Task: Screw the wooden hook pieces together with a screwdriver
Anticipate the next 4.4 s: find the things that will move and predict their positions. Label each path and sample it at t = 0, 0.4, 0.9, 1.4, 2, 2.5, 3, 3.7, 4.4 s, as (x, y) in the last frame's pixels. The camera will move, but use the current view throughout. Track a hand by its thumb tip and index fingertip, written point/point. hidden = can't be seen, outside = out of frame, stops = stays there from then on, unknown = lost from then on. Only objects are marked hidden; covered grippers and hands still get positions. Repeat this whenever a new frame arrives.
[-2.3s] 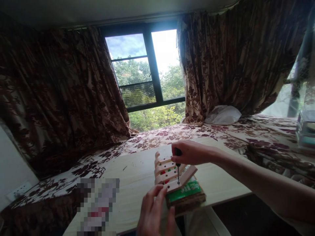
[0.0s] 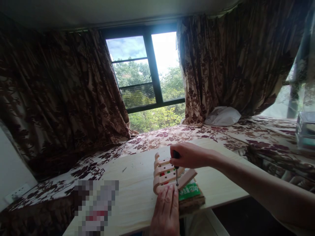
black-handled screwdriver: (176, 165) (174, 165) (174, 167) (173, 166) (173, 168) stops
left hand: (171, 207)/(176, 192) (163, 205)/(173, 191) (177, 215)/(174, 191) (189, 203)/(177, 183) (192, 202)/(177, 183) (189, 204)/(177, 182) (187, 204)/(176, 183) (183, 202)/(175, 183) (185, 204)/(176, 183)
right hand: (173, 162)/(175, 161) (171, 161)/(173, 161) (171, 164)/(174, 163) (170, 164)/(174, 163) (171, 167)/(173, 165) (171, 164)/(171, 165) (169, 164)/(170, 164) (166, 163)/(170, 162) (167, 167)/(169, 165)

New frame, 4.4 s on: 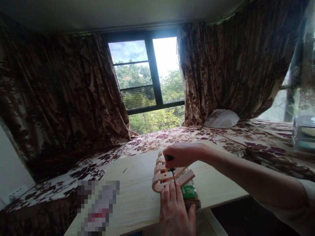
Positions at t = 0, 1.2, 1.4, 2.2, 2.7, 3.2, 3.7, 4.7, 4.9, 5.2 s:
black-handled screwdriver: (172, 168) (174, 166) (174, 165) (173, 166) (174, 165) (173, 167) (177, 163) (188, 171) (189, 173) (188, 176)
left hand: (185, 203)/(176, 183) (188, 203)/(177, 182) (187, 202)/(177, 182) (187, 202)/(177, 182) (186, 202)/(177, 183) (188, 203)/(177, 183) (189, 210)/(177, 185) (185, 209)/(178, 188) stops
right hand: (169, 166)/(171, 165) (172, 165)/(172, 163) (177, 168)/(172, 165) (178, 167)/(172, 167) (178, 167)/(171, 165) (172, 168)/(170, 164) (176, 164)/(177, 162) (185, 170)/(187, 173) (185, 172)/(188, 175) (185, 175)/(187, 178)

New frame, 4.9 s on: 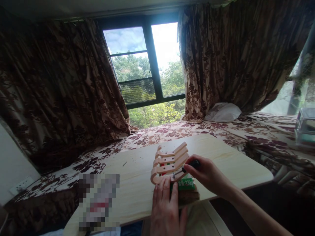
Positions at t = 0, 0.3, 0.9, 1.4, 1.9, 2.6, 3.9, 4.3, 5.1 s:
black-handled screwdriver: (188, 167) (187, 170) (187, 158) (178, 160) (174, 160) (170, 158) (170, 161) (171, 159) (170, 158)
left hand: (183, 203)/(177, 183) (183, 204)/(177, 183) (185, 200)/(175, 178) (185, 195)/(175, 177) (182, 194)/(175, 176) (182, 194)/(174, 175) (185, 196)/(174, 176) (185, 196)/(175, 176) (180, 192)/(175, 176)
right hand: (184, 166)/(186, 169) (184, 169)/(186, 172) (184, 158)/(187, 159) (175, 158)/(178, 157) (172, 157)/(174, 157) (163, 153)/(168, 153) (168, 160)/(166, 159) (167, 159)/(167, 156) (163, 148)/(166, 149)

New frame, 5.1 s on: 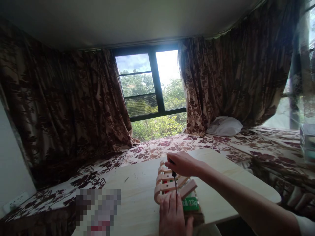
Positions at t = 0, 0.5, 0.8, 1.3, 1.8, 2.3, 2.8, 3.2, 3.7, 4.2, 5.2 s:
left hand: (184, 212)/(178, 193) (190, 206)/(179, 189) (191, 209)/(179, 189) (186, 210)/(180, 190) (184, 211)/(180, 189) (182, 213)/(180, 189) (183, 210)/(180, 189) (187, 211)/(180, 190) stops
right hand: (167, 162)/(170, 164) (167, 162)/(170, 163) (167, 165)/(172, 167) (168, 163)/(173, 164) (170, 167)/(174, 166) (172, 168)/(175, 169) (169, 164)/(173, 165) (171, 169)/(175, 168) stops

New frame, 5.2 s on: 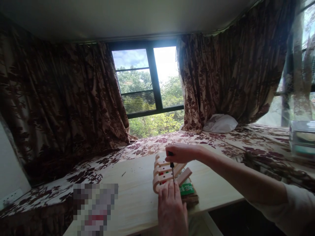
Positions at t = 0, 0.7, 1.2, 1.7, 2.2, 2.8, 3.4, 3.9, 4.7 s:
left hand: (182, 201)/(176, 182) (182, 200)/(176, 182) (181, 200)/(176, 182) (180, 200)/(176, 182) (179, 201)/(176, 182) (179, 201)/(177, 182) (181, 213)/(179, 191) (186, 209)/(181, 188) (184, 209)/(181, 187)

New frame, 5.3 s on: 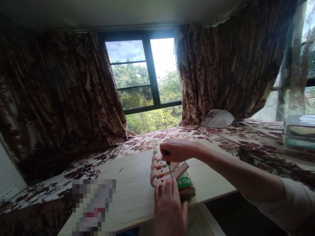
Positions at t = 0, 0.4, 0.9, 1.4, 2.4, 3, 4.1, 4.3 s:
black-handled screwdriver: (168, 162) (170, 158) (166, 148) (167, 150) (165, 152) (165, 153) (166, 153) (160, 159)
wooden hook rack: (167, 168) (167, 168) (163, 159) (164, 159) (164, 159) (164, 160) (163, 159) (159, 162)
green-labelled brown packet: (185, 186) (186, 185) (180, 171) (180, 171) (180, 171) (180, 171) (180, 171) (171, 174)
left hand: (180, 201)/(176, 180) (174, 193)/(176, 179) (171, 178)/(172, 165) (181, 180)/(172, 165) (178, 178)/(170, 162) (177, 178)/(170, 163) (173, 177)/(171, 162) (163, 178)/(167, 164)
right hand: (165, 158)/(165, 156) (164, 152)/(166, 152) (163, 144)/(160, 140) (161, 145)/(159, 142) (160, 143)/(161, 143) (159, 146)/(161, 147) (159, 147)/(162, 147) (156, 149)/(158, 149)

